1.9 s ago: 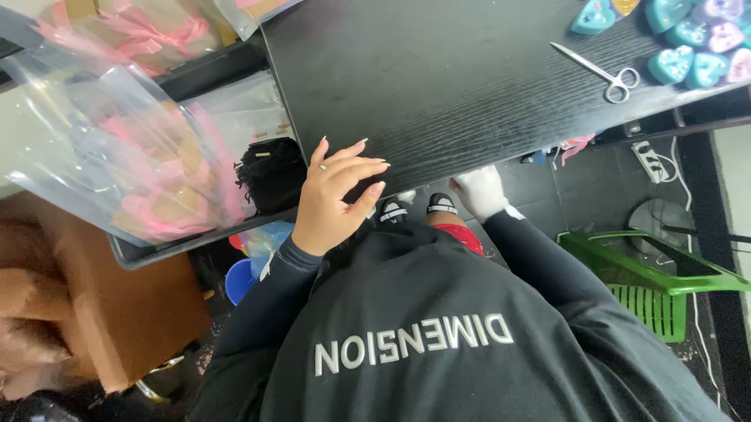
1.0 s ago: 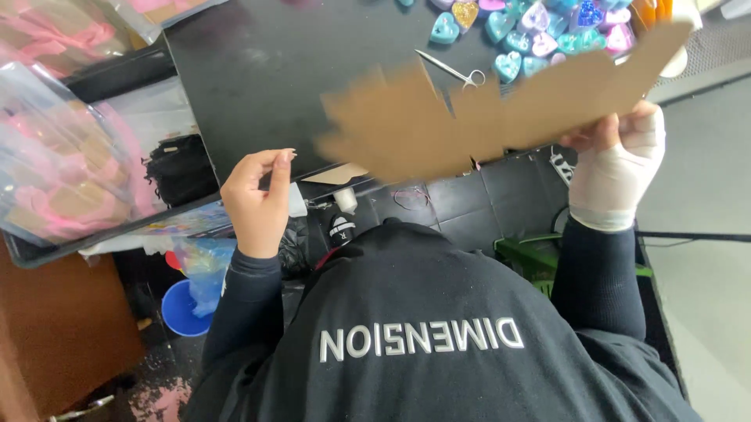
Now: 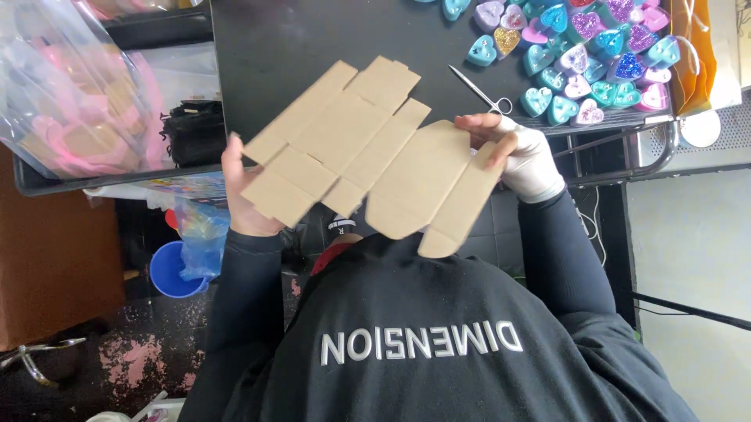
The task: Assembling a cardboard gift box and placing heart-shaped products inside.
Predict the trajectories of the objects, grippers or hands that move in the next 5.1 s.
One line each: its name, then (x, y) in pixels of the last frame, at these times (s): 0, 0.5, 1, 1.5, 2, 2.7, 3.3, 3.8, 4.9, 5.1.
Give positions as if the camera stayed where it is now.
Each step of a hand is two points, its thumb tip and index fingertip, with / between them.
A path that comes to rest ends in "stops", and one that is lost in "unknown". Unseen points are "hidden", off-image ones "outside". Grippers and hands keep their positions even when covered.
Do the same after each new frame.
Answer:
brown die-cut cardboard box blank: (378, 158) (383, 89) (351, 70) (337, 59) (331, 47) (340, 36) (344, 43) (320, 15) outside outside
left hand: (225, 138)/(280, 117) (345, 198)/(344, 156) (216, 155)/(258, 110) (263, 106)/(246, 76) (269, 103)/(255, 80) (271, 91)/(254, 65) (272, 93)/(255, 67) (252, 83)/(230, 55) (305, 63)/(285, 40) (302, 65)/(285, 46)
right hand: (480, 163)/(494, 167) (491, 149)/(459, 139) (442, 122)/(442, 96) (348, 120)/(348, 81) (305, 149)/(299, 102) (349, 128)/(343, 75) (392, 134)/(389, 95) (422, 74)/(455, 12) (337, 99)/(333, 70) (354, 96)/(349, 65)

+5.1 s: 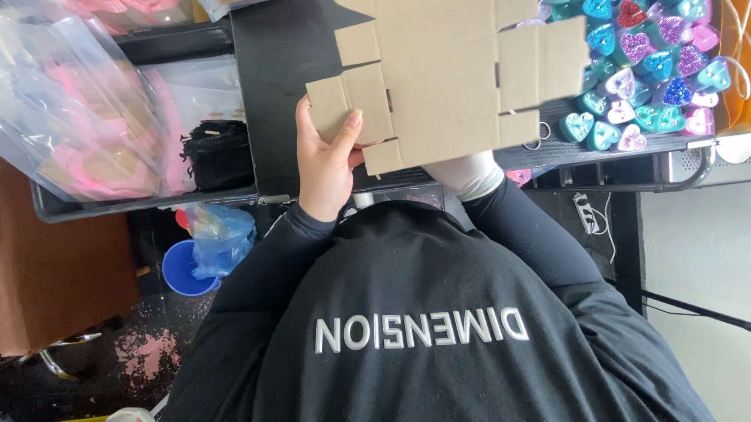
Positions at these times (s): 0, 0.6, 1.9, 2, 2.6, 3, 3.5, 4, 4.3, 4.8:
brown die-cut cardboard box blank: (437, 41) (578, 31) (407, 69) (405, 74) (367, 85) (372, 96) (378, 103) (392, 106) (393, 110) (380, 113)
left hand: (355, 116)/(334, 90) (392, 176)/(389, 139) (298, 120)/(265, 70) (334, 133)/(265, 70) (307, 133)/(288, 105) (345, 194)/(353, 177) (354, 164)/(338, 160) (338, 171)/(354, 176) (355, 165)/(350, 170) (334, 167)/(336, 174)
right hand: (401, 139)/(398, 107) (612, 123)/(618, 91) (465, 156)/(458, 118) (462, 160)/(453, 128) (440, 186)/(466, 131) (427, 194)/(413, 165) (421, 163)/(435, 156) (436, 170)/(422, 170) (423, 169)/(420, 170) (441, 169)/(439, 165)

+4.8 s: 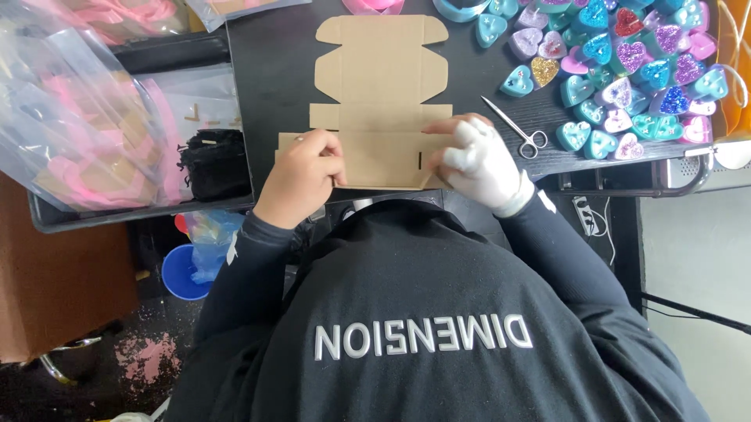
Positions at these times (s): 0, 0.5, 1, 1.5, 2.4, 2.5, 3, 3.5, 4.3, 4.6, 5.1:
brown die-cut cardboard box blank: (380, 117) (384, 101) (374, 105) (378, 96) (376, 102) (373, 103) (355, 98) stops
left hand: (334, 171)/(336, 179) (332, 173)/(339, 172) (411, 184)/(406, 136) (418, 182)/(413, 134) (404, 190)/(397, 128) (405, 194)/(396, 127) (408, 178)/(397, 122) (406, 178)/(418, 149) (406, 180)/(426, 159) (407, 180)/(427, 159) (406, 176)/(418, 154)
right hand: (442, 173)/(440, 169) (449, 190)/(448, 185) (443, 216)/(431, 182) (458, 193)/(455, 131) (377, 160)/(375, 110) (371, 161)/(367, 114) (442, 151)/(462, 105) (429, 150)/(445, 96) (434, 136)/(453, 102) (434, 138)/(451, 106) (420, 149)/(431, 103)

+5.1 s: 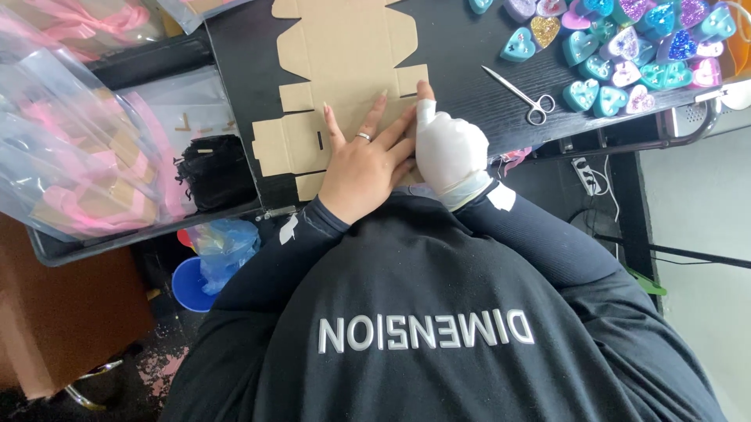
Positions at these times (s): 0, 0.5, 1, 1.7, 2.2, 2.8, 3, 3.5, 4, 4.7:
brown die-cut cardboard box blank: (353, 89) (361, 87) (348, 98) (353, 106) (370, 102) (368, 97) (368, 97) (370, 100) (367, 98) (365, 92)
left hand: (413, 160)/(423, 136) (403, 157)/(412, 145) (263, 155)/(233, 145) (315, 148)/(302, 169) (290, 140)/(276, 162) (290, 148)/(278, 175) (289, 143)/(280, 174) (306, 144)/(296, 168) (309, 148)/(301, 170) (323, 119)/(271, 89)
right hand: (423, 130)/(430, 80) (472, 104)/(484, 73) (371, 208)/(339, 170) (386, 215)/(354, 180) (391, 208)/(368, 175) (347, 221)/(313, 151) (347, 225)/(315, 151) (346, 226)/(312, 151) (347, 222)/(311, 153) (408, 104)/(412, 85)

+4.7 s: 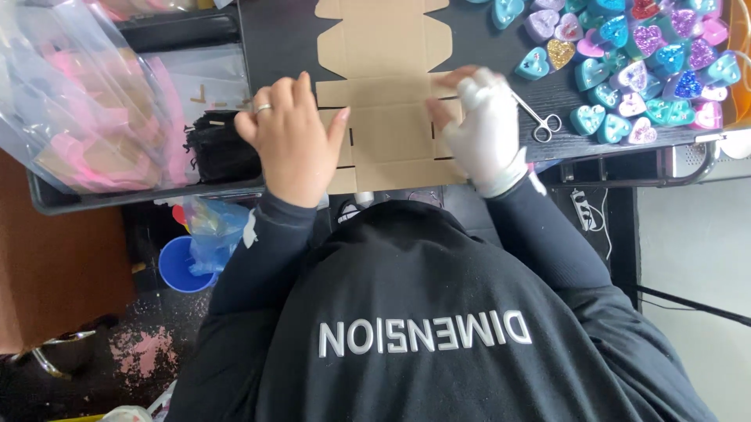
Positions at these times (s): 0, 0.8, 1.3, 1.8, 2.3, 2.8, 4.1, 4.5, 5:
brown die-cut cardboard box blank: (390, 90) (398, 86) (401, 93) (399, 96) (392, 100) (374, 111) (375, 126) (379, 90) (373, 87)
left hand: (344, 110)/(301, 73) (372, 107)/(316, 50) (376, 109)/(374, 65) (346, 96)/(345, 57) (340, 101)/(334, 68) (329, 108)/(284, 46) (393, 185)/(393, 136) (391, 190)/(403, 141) (393, 184)/(404, 138)
right hand: (427, 109)/(434, 92) (431, 96)/(451, 39) (426, 109)/(424, 72) (441, 94)/(447, 68) (441, 105)/(480, 37) (422, 103)/(426, 81) (416, 129)/(397, 117) (434, 67)/(432, 60) (430, 73)/(429, 60)

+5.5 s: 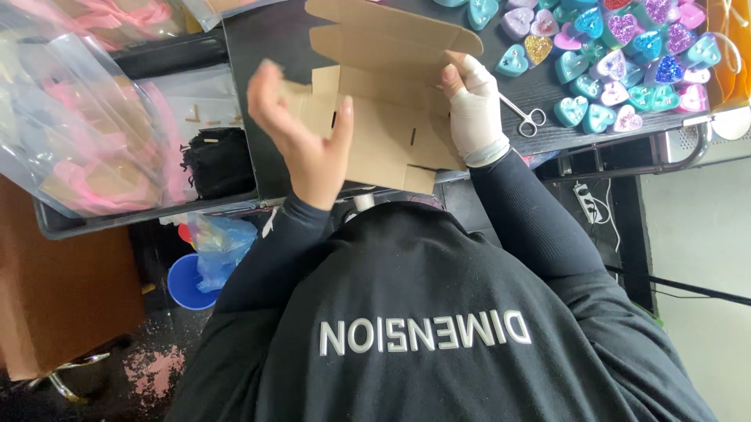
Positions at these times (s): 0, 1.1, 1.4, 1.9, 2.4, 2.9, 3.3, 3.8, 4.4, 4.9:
brown die-cut cardboard box blank: (381, 89) (382, 98) (383, 98) (387, 97) (388, 98) (390, 93) (396, 77) (427, 89) (436, 99) (417, 112)
left hand: (348, 104)/(298, 81) (338, 75)/(295, 34) (353, 56)/(326, 7) (346, 65)/(330, 20) (358, 66)/(354, 58) (351, 63)/(280, 9) (417, 200)/(418, 164) (400, 212)/(416, 181) (368, 184)/(381, 184) (388, 175)/(380, 171)
right hand: (442, 68)/(435, 52) (437, 70)/(438, 43) (434, 69)/(442, 26) (443, 61)/(447, 31) (436, 64)/(431, 53) (460, 64)/(445, 33) (494, 43)/(497, 20) (539, 68)/(534, 42) (545, 149)/(486, 96) (434, 163)/(428, 145)

